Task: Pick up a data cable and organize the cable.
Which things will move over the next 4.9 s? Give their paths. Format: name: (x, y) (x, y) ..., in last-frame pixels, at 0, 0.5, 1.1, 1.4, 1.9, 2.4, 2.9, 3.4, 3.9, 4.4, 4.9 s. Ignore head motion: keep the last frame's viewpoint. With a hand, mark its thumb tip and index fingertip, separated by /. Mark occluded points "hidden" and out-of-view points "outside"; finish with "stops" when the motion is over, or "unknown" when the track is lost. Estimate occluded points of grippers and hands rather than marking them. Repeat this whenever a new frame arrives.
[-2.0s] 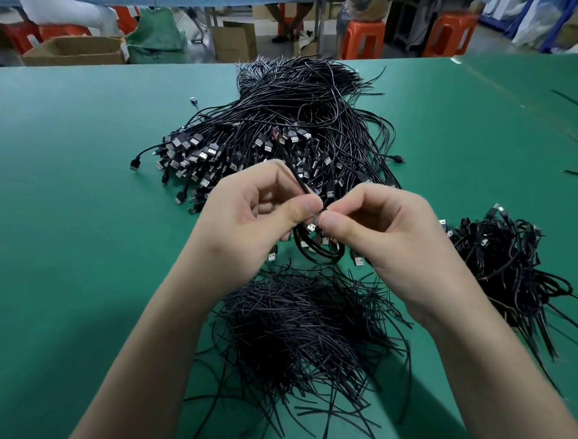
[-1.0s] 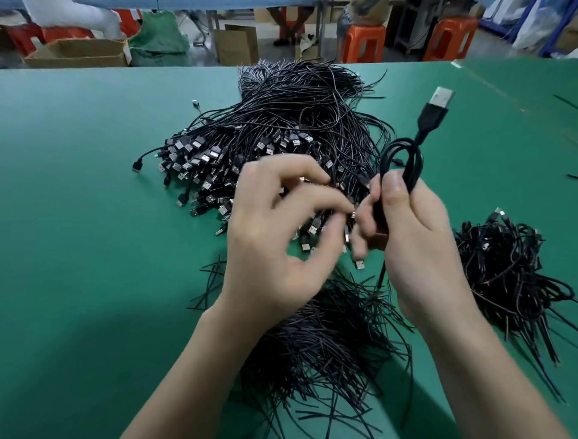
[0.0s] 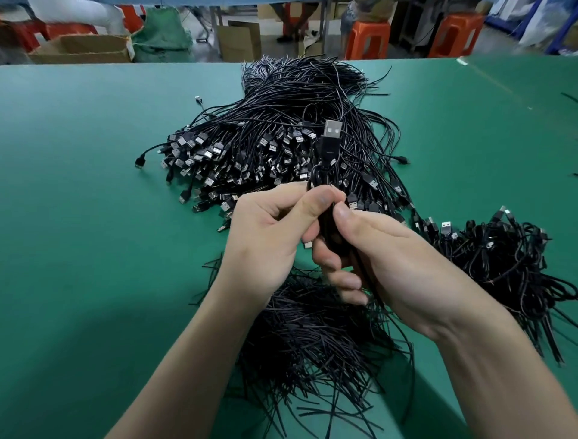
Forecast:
black USB cable: (331, 217) (327, 210) (327, 200) (369, 174) (362, 179) (332, 200) (344, 190) (340, 197) (334, 210) (329, 207) (328, 227)
black twist tie: hidden hidden hidden hidden (305, 291) (316, 220) (330, 210) (334, 222) (345, 221) (340, 209) (335, 218)
left hand: (329, 188)/(336, 209) (319, 203)/(327, 221) (321, 198)/(332, 214) (333, 277)/(323, 280) (303, 283)/(308, 278) (310, 227)/(322, 218) (320, 219)/(336, 190) (324, 220)/(340, 204) (330, 222)/(340, 223) (328, 204)/(340, 224) (331, 219)/(336, 247)
right hand: (332, 207)/(308, 244) (330, 205)/(329, 247) (327, 209)/(331, 244) (367, 185)/(365, 223) (360, 191)/(364, 229) (332, 211)/(336, 245) (341, 201)/(345, 238) (341, 205)/(350, 242) (333, 226)/(345, 262) (335, 221)/(331, 252) (334, 214)/(344, 214)

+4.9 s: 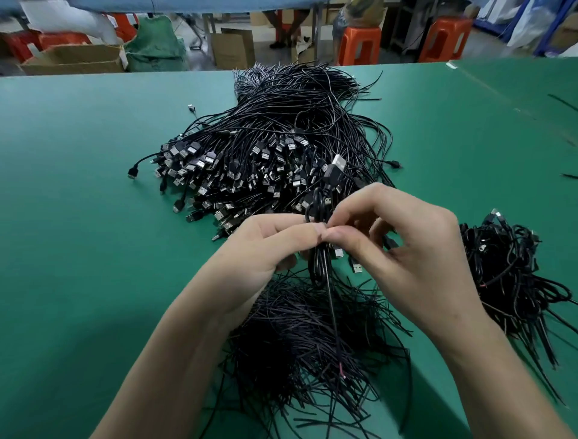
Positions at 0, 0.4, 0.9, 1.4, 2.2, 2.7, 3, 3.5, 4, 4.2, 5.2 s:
black USB cable: (320, 237) (335, 208) (337, 218) (350, 225) (346, 230) (331, 226) (332, 214) (340, 220) (448, 252) (450, 256) hidden
black twist tie: (326, 228) (344, 211) (344, 216) (355, 223) (344, 219) (336, 217) (339, 213) hidden hidden hidden hidden
left hand: (322, 228)/(328, 257) (333, 217)/(333, 219) (339, 225)/(338, 215) (323, 227)/(352, 202) (322, 221)/(337, 207) (327, 222)/(323, 202) (334, 224)/(342, 193) (311, 217)/(338, 199) (273, 149)/(269, 137) (272, 142)/(258, 143) (265, 149)/(254, 160)
right hand: (324, 224)/(334, 223) (347, 196)/(356, 208) (348, 194)/(358, 211) (346, 213)/(355, 219) (349, 204)/(353, 213) (340, 197)/(349, 214) (340, 201)/(352, 217) (348, 193)/(344, 211) (438, 228)/(434, 219) (436, 228)/(437, 243) (368, 225)/(363, 212)

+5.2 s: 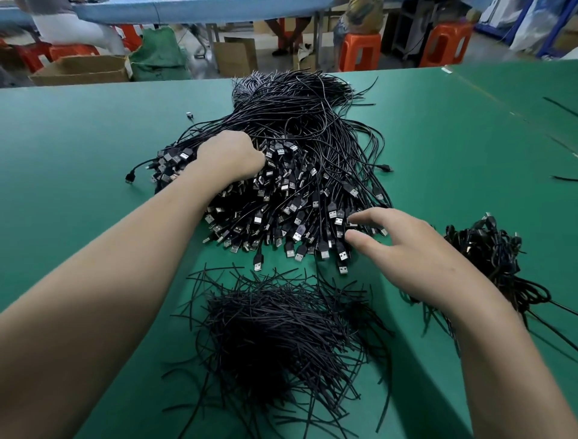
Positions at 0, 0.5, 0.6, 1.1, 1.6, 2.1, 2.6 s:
black USB cable: (267, 158) (321, 189) (325, 196) (293, 223) (342, 231) (313, 223) (345, 216)
left hand: (254, 155)/(244, 165) (341, 281)/(297, 298) (326, 266)/(294, 285) (281, 212)/(296, 214) (327, 245)/(340, 260) (298, 211)/(275, 242) (321, 243)/(330, 269)
right hand: (347, 227)/(345, 215) (343, 200)/(325, 207) (339, 203)/(342, 216) (291, 220)/(283, 258) (403, 141)/(362, 155) (315, 197)/(296, 234) (362, 166)/(329, 172)

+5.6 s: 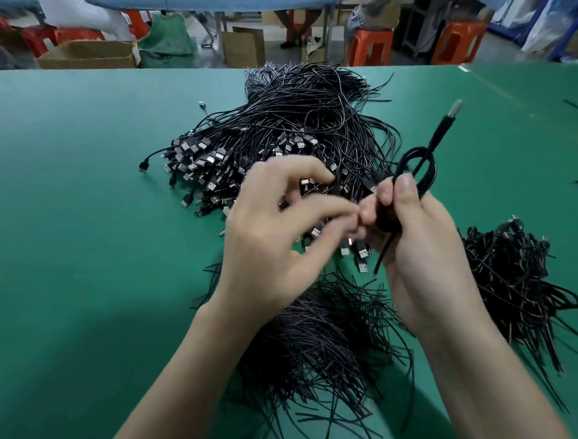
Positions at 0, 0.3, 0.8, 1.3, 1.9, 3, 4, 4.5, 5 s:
black USB cable: (402, 195) (343, 213) (327, 222) (330, 212) (353, 194) (341, 199) (332, 216) (321, 213) (329, 231)
black twist tie: hidden hidden hidden hidden (293, 278) (331, 210) (347, 213) (334, 211) (328, 226)
left hand: (340, 203)/(341, 200) (323, 199)/(337, 235) (324, 210)/(342, 206) (324, 204)/(333, 213) (294, 270)/(283, 278) (331, 222)/(333, 207) (335, 217)/(337, 234) (317, 206)/(327, 222) (329, 228)/(341, 249)
right hand: (392, 176)/(374, 201) (334, 210)/(345, 249) (327, 217)/(315, 255) (333, 214)/(332, 251) (352, 197)/(353, 235) (342, 202)/(336, 241) (339, 228)/(325, 261) (336, 214)/(344, 199) (331, 221)/(339, 222)

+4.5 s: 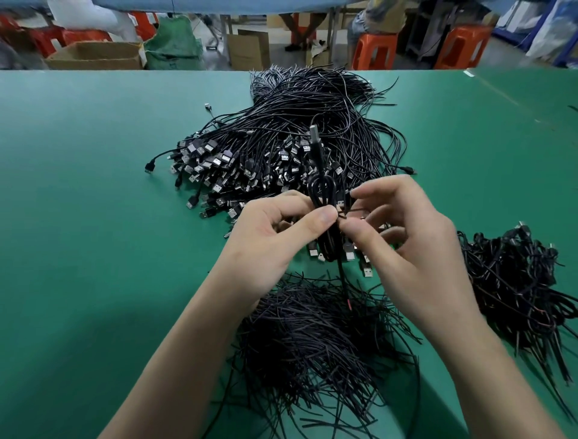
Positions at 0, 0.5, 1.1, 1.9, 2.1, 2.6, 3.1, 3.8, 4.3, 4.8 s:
black USB cable: (329, 217) (338, 236) (366, 207) (369, 219) (352, 223) (353, 233) (349, 221) (366, 236) (462, 266) hidden
black twist tie: (342, 215) (337, 231) (374, 214) hidden hidden hidden (356, 224) hidden hidden hidden
left hand: (325, 210)/(334, 226) (337, 233)/(349, 254) (353, 219)/(365, 201) (342, 223)/(367, 200) (354, 219)/(364, 231) (332, 220)/(357, 206) (343, 230)/(338, 184) (328, 228)/(357, 226) (304, 179)/(303, 166) (293, 155)/(272, 151)
right hand: (345, 219)/(353, 203) (340, 226)/(347, 227) (374, 200)/(380, 216) (356, 227)/(365, 228) (361, 205)/(363, 224) (353, 218)/(350, 216) (360, 205)/(366, 225) (362, 202)/(344, 219) (453, 243)/(469, 237) (386, 229)/(393, 216)

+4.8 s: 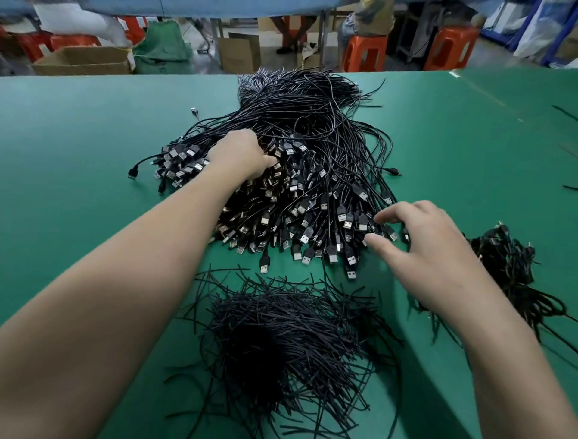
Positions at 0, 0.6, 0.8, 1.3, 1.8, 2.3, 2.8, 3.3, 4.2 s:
black USB cable: (273, 158) (312, 189) (323, 209) (312, 233) (344, 246) (319, 244) (348, 216) (358, 241) (310, 250)
left hand: (276, 159)/(256, 155) (318, 241)/(314, 236) (332, 305)/(320, 286) (297, 226)/(314, 221) (332, 255)/(355, 284) (298, 194)/(296, 222) (326, 232)/(312, 254) (324, 244)/(337, 262) (302, 241)/(305, 245)
right hand: (365, 233)/(372, 219) (372, 192)/(314, 225) (344, 205)/(309, 224) (311, 229)/(331, 268) (374, 184)/(351, 209) (323, 210)/(291, 275) (343, 203)/(329, 235) (369, 183)/(343, 188) (299, 259)/(285, 297)

